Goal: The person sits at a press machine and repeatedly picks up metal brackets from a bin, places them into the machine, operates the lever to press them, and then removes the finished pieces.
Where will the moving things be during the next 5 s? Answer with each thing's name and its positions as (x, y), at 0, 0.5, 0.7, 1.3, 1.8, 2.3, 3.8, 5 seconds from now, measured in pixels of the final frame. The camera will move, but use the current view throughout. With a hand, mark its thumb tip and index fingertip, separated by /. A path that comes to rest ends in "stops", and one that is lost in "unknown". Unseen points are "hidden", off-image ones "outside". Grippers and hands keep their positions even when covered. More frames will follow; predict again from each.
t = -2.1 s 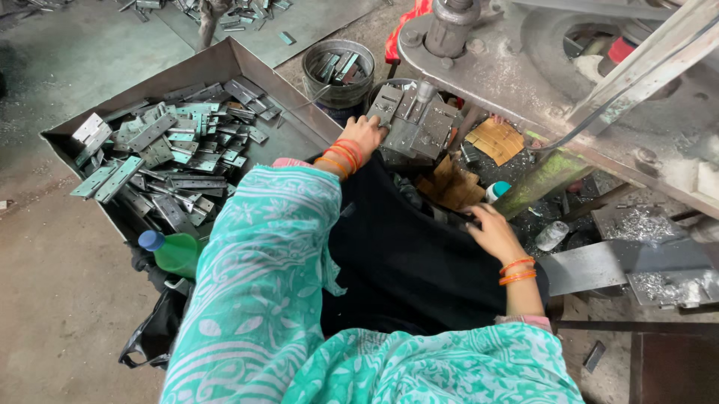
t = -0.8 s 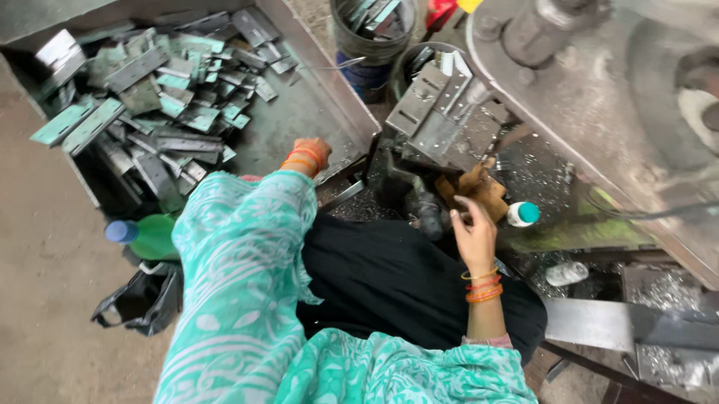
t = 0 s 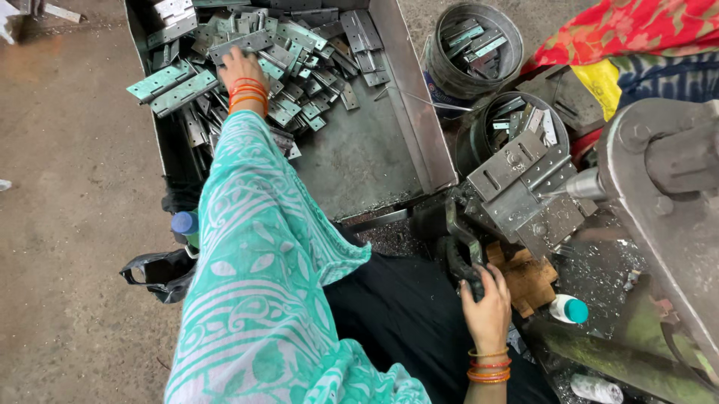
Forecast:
black-grip press lever: (470, 277) (478, 283) (481, 286) (478, 288) (473, 275) (471, 273) (482, 268) (477, 250)
bunch of metal hinges: (247, 47) (231, 46) (236, 45) (341, 72) (382, 118) (387, 106) hidden hidden
steel hinge bracket: hidden hidden hidden hidden (374, 135) (380, 130) (512, 202) (592, 225)
left hand: (259, 70)/(250, 57) (250, 69)/(222, 42) (248, 62)/(221, 39) (334, 107)/(326, 83) (375, 176)/(370, 149) (382, 157)/(382, 141) (478, 197)/(504, 183) (547, 262)/(576, 242)
right hand: (464, 283)/(478, 266) (472, 284)/(480, 271) (470, 288)/(479, 273) (469, 287)/(477, 274) (462, 276)/(471, 265) (460, 271)/(468, 261) (464, 269)/(474, 259) (452, 253)/(475, 237)

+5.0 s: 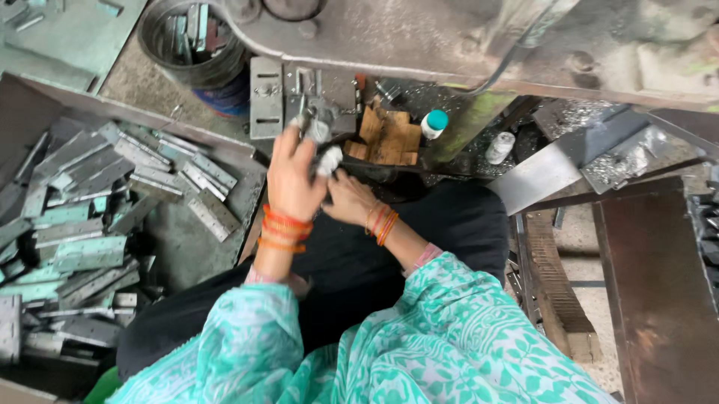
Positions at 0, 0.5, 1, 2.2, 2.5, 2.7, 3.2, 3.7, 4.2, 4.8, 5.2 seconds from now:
black-grip press lever: (331, 189) (341, 188) (365, 221) (359, 222) (362, 213) (354, 193) (361, 221) (348, 199) (367, 207) (367, 207) (353, 201)
steel hinge bracket: (310, 117) (320, 106) (326, 103) (325, 86) (323, 82) (322, 82) (327, 82) (320, 120) (328, 150) (321, 132) (319, 119)
left hand: (328, 165)/(317, 138) (320, 149)/(318, 139) (324, 147)/(323, 135) (328, 117)/(329, 112) (330, 119)/(329, 114) (326, 112)/(325, 101) (332, 107)/(328, 104) (331, 158)/(322, 155) (315, 161)/(313, 147) (312, 152)/(298, 120) (322, 154)/(324, 144)
right hand: (326, 209)/(328, 180) (337, 203)/(342, 173) (359, 231)/(357, 204) (352, 231)/(351, 212) (356, 225)/(353, 203) (352, 212)/(353, 189) (353, 229)/(356, 217) (342, 207)/(348, 189) (355, 174)/(355, 153) (350, 156)/(343, 139) (350, 209)/(351, 185)

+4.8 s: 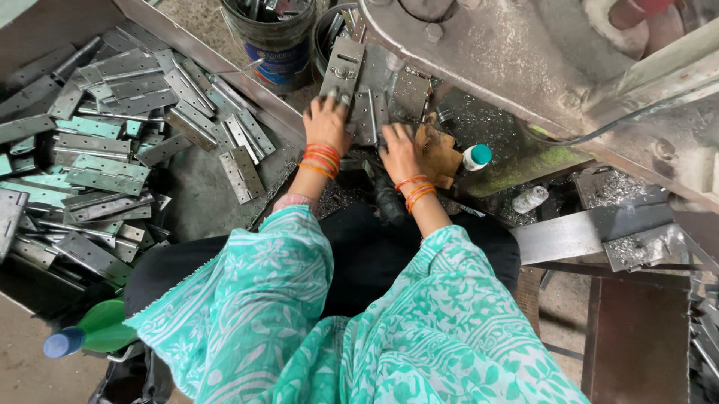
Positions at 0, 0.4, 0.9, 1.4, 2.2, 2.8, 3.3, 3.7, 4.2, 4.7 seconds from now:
black-grip press lever: (388, 204) (376, 193) (376, 203) (372, 212) (373, 200) (368, 203) (371, 218) (368, 213) (369, 203) (369, 204)
steel hinge bracket: (370, 117) (368, 104) (374, 94) (374, 79) (379, 72) (373, 63) (377, 60) (375, 69) stops
steel hinge bracket: (242, 174) (242, 174) (242, 174) (242, 174) (242, 174) (242, 174) (242, 174) (235, 184) (238, 163) (341, 101)
left hand: (346, 134)/(344, 98) (355, 138)/(358, 129) (360, 126)/(360, 120) (364, 114)/(364, 106) (371, 108)/(367, 102) (370, 96)/(367, 92) (373, 94)/(367, 93) (260, 167)/(243, 157) (249, 176)/(214, 177) (357, 153)/(344, 128)
right hand: (384, 149)/(384, 130) (369, 201)/(375, 177) (367, 210)/(373, 189) (365, 220)/(368, 200) (366, 208)/(373, 189) (362, 209)/(368, 190) (363, 221)/(370, 210) (358, 211)/(363, 198) (360, 207)/(364, 193) (362, 209)/(367, 192)

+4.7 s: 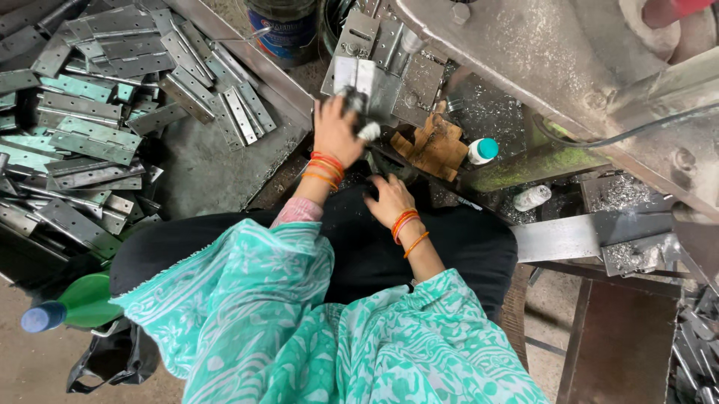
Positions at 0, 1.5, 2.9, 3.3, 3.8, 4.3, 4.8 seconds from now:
black-grip press lever: (373, 191) (373, 196) (369, 206) (372, 189) (373, 189) (374, 183) (392, 199)
steel hinge bracket: (354, 81) (382, 72) (389, 52) (389, 46) (393, 39) (372, 97) (380, 118)
left hand: (365, 137)/(353, 110) (371, 102)/(369, 95) (379, 94)/(379, 87) (381, 78)/(377, 74) (382, 76)/(379, 70) (356, 133)/(353, 124) (346, 115)/(348, 103)
right hand: (365, 195)/(371, 178) (361, 199)/(370, 188) (358, 208)/(367, 196) (363, 194)/(374, 181) (363, 194)/(367, 183) (359, 181)/(372, 171) (398, 139)/(405, 125)

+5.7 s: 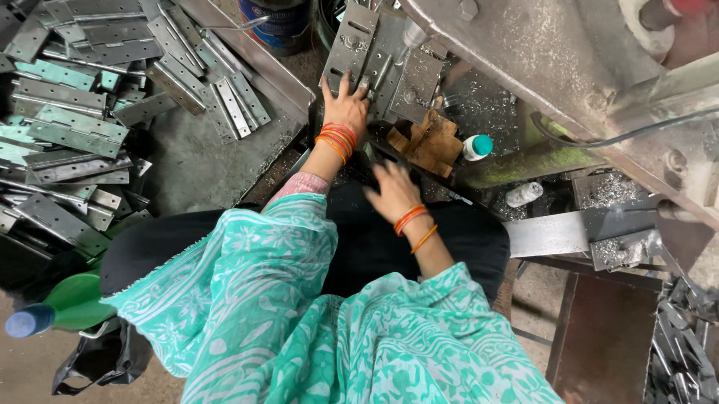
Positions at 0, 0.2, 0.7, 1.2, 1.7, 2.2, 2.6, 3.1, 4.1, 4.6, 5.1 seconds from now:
black-grip press lever: (376, 182) (370, 209) (372, 188) (374, 179) (375, 206) (371, 214) (375, 192) (373, 210) (374, 191) stops
steel hinge bracket: (381, 76) (383, 77) (384, 69) (382, 64) (392, 59) (394, 55) (396, 53) (394, 44) stops
steel hinge bracket: (237, 107) (237, 107) (237, 107) (237, 107) (237, 107) (237, 107) (237, 107) (237, 107) (224, 113) (313, 67) (379, 93)
left hand: (361, 119)/(365, 103) (364, 117)/(368, 102) (370, 102)/(367, 96) (376, 99)/(368, 92) (377, 101)/(377, 90) (383, 91)/(384, 82) (381, 95)/(377, 91) (385, 77)/(381, 71) (230, 128)/(198, 128) (308, 105)/(273, 82) (364, 136)/(363, 119)
right hand: (371, 189)/(378, 167) (359, 215)/(361, 194) (362, 193)/(372, 177) (365, 182)/(375, 163) (361, 210)/(370, 189) (357, 212)/(364, 196) (366, 194)/(371, 182) (360, 214)/(365, 199) (361, 190)/(370, 180) stops

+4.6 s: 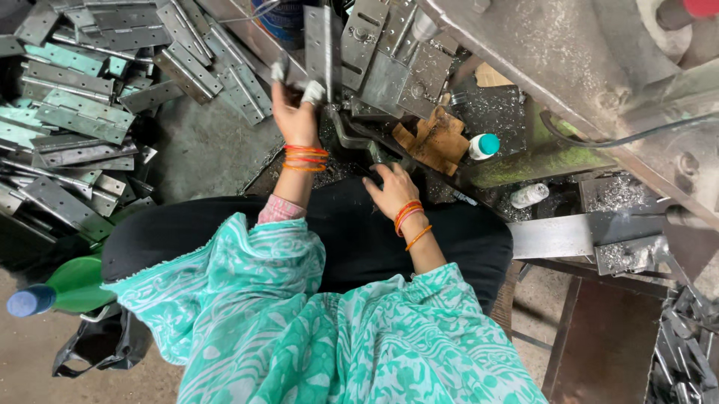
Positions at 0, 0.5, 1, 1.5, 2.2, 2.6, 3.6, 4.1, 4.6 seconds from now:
black-grip press lever: (377, 178) (378, 176) (374, 203) (380, 178) (382, 188) (380, 200) (374, 178) (377, 178) (391, 192)
steel hinge bracket: (322, 54) (387, 80) (387, 68) (389, 58) (397, 48) (404, 44) (384, 49) (375, 98) (401, 103)
left hand: (316, 93)/(282, 70) (371, 126)/(370, 109) (373, 110)/(372, 102) (382, 93)/(381, 88) (391, 86)/(390, 84) (392, 92)/(392, 83) (377, 94)/(372, 91) (365, 121)/(362, 114) (374, 90)/(382, 75)
right hand: (365, 180)/(374, 168) (367, 179)/(377, 167) (359, 204)/(373, 177) (371, 179)/(384, 162) (370, 190)/(380, 173) (367, 195)/(376, 179) (368, 178)/(374, 171) (368, 176)/(376, 163) (428, 114)/(431, 114)

